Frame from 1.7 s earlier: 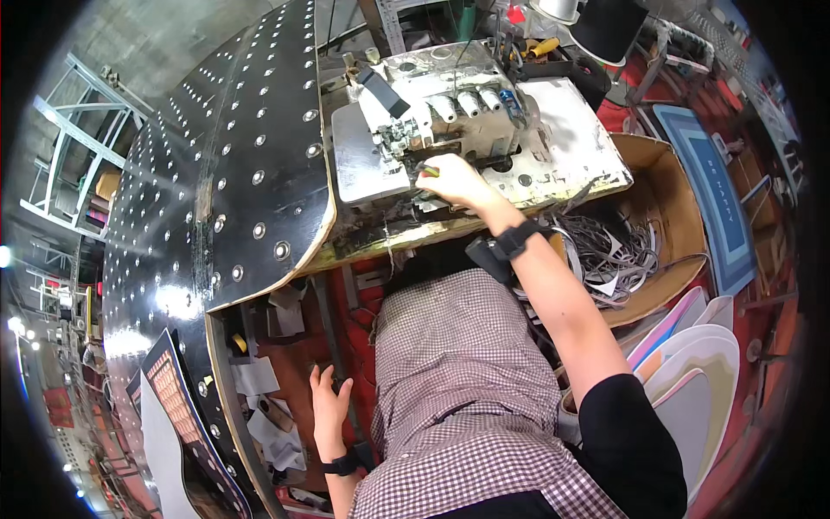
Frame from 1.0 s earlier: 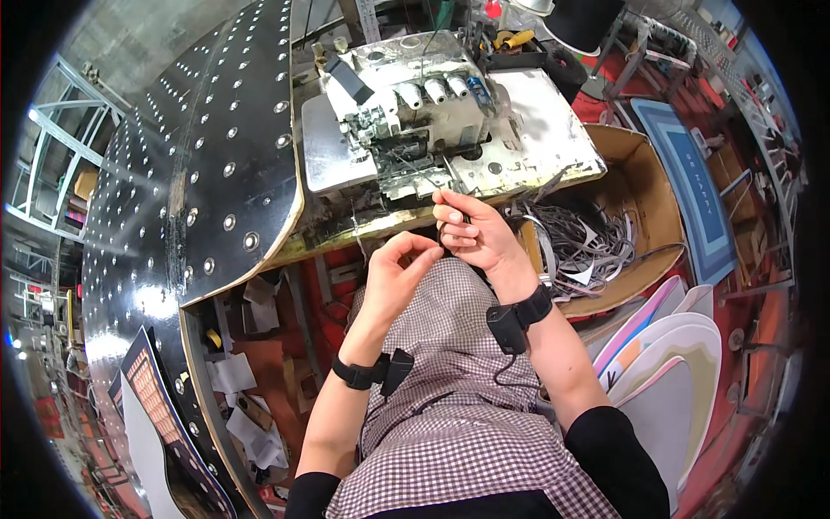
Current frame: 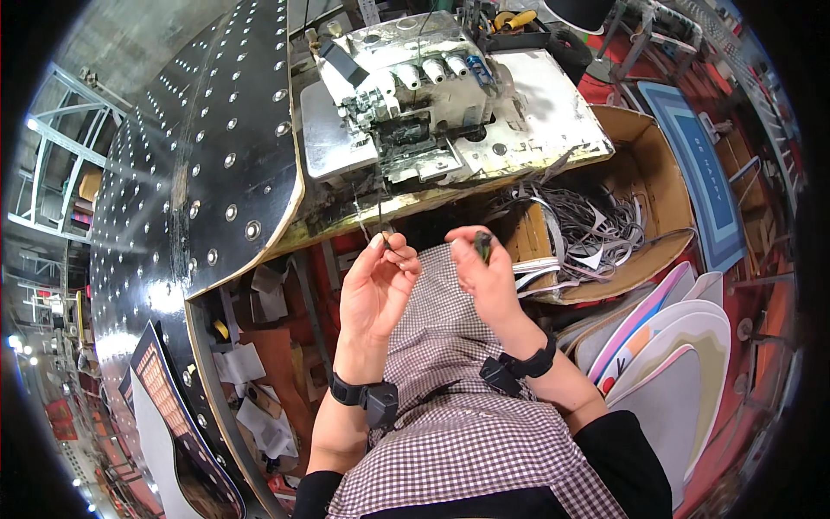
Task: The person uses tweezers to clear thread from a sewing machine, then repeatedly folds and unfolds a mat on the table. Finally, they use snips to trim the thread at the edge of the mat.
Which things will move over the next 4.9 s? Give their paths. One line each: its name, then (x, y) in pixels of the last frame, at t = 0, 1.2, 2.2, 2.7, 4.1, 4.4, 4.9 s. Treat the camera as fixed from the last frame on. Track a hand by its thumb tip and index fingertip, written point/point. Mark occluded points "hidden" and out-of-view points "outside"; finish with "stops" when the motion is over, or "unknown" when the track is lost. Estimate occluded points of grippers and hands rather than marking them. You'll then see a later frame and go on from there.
green thread snips: (482, 245) (444, 251) (499, 205) hidden (531, 140) stops
blue-handled small tool: (480, 71) (480, 71) (480, 71) (480, 71) hidden (453, 218) (458, 217)
black thread strand: (383, 223) (400, 212) (401, 202) (396, 181) (390, 187) (397, 188) (405, 187)
left hand: (373, 238)/(384, 237) (397, 242)/(400, 243) (419, 242)/(420, 236) (398, 203)/(403, 200) (423, 225)/(421, 220) (433, 227)/(431, 224) (442, 230)/(440, 227)
right hand: (456, 245)/(451, 239) (424, 255)/(429, 241) (483, 209)/(488, 208) (501, 133)/(507, 119) (455, 230)/(442, 201) (455, 236)/(446, 218) (463, 234)/(455, 221)

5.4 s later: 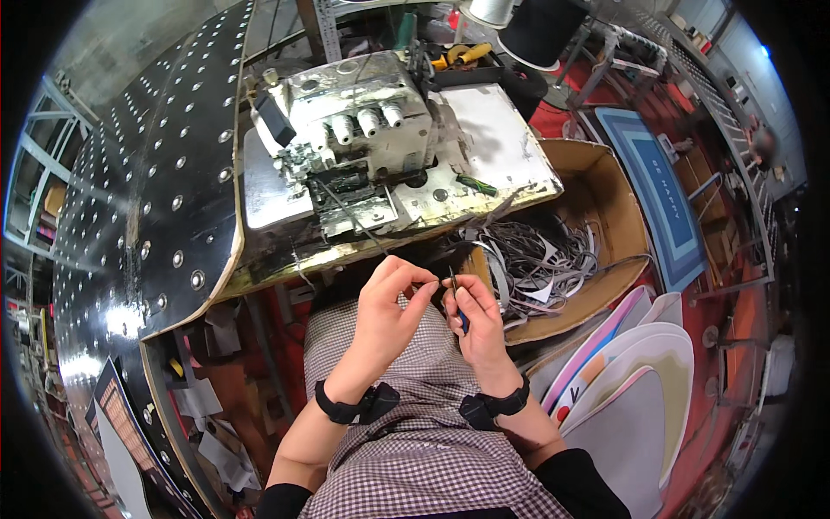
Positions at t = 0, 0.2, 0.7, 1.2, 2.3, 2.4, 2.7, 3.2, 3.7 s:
blue-handled small tool: (460, 313) (462, 320) (436, 163) (422, 125) stops
long metal tweezers: hidden hidden hidden (430, 35) (412, 235) (406, 236) (382, 240) (382, 218) (353, 204)
black thread strand: (372, 237) (379, 241) (370, 250) (356, 240) (334, 220) (336, 219) (326, 217) (336, 212) (342, 218)
left hand: (432, 286)/(431, 280) (435, 291)/(434, 287) (384, 284)/(381, 287) (352, 278)/(353, 279) (320, 240)/(328, 232) (320, 239)/(328, 231) (325, 234)/(335, 229) (317, 253)/(305, 226) (235, 269)/(203, 237)
right hand: (460, 289)/(448, 282) (464, 298)/(453, 296) (454, 173)/(445, 162) (438, 34)/(434, 38) (435, 238)/(420, 218) (424, 241)/(411, 219) (386, 248)/(375, 223) (384, 226)/(369, 205) (353, 210)/(335, 189)

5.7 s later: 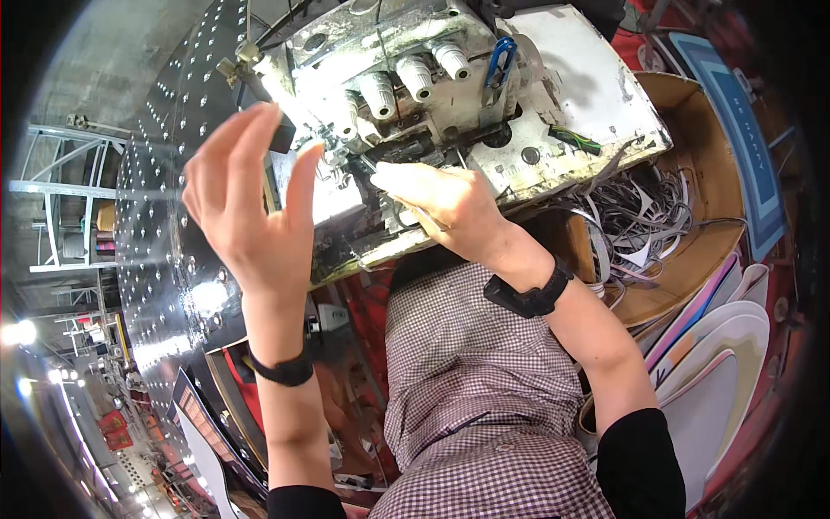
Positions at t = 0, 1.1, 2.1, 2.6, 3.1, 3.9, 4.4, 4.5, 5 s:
left hand: (309, 149)/(269, 109) (274, 211)/(243, 184) (250, 250)/(229, 238) stops
right hand: (412, 202)/(384, 178) (417, 204)/(387, 180) (405, 192)/(383, 180) (412, 189)/(380, 176) (401, 197)/(379, 183) (403, 195)/(381, 180) (397, 197)/(375, 181) stops

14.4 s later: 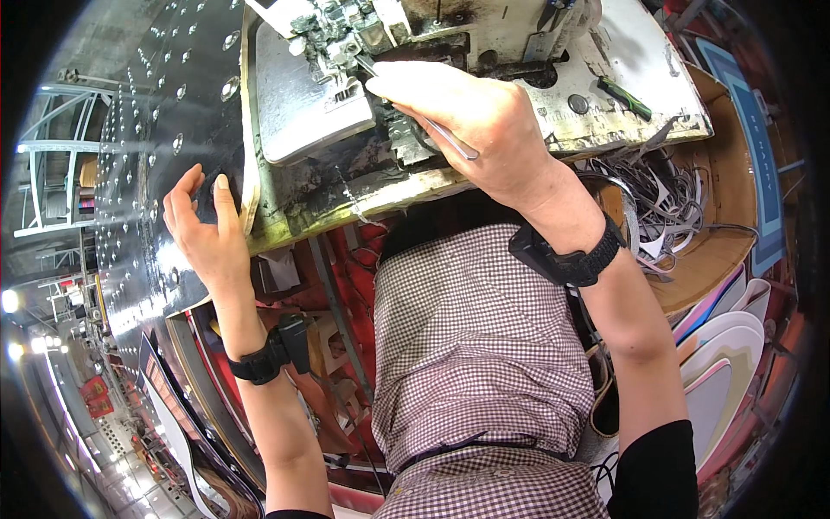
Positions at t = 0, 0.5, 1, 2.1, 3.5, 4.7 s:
long metal tweezers: (416, 112) (425, 107) (402, 128) (419, 184) (496, 132) (432, 56)
black thread strand: hidden hidden hidden hidden (321, 138) (385, 145)
right hand: (417, 111)/(389, 85) (422, 112)/(394, 83) (407, 126)/(377, 102) (411, 188)/(374, 155) (520, 144)/(471, 93) (399, 59)/(374, 44)

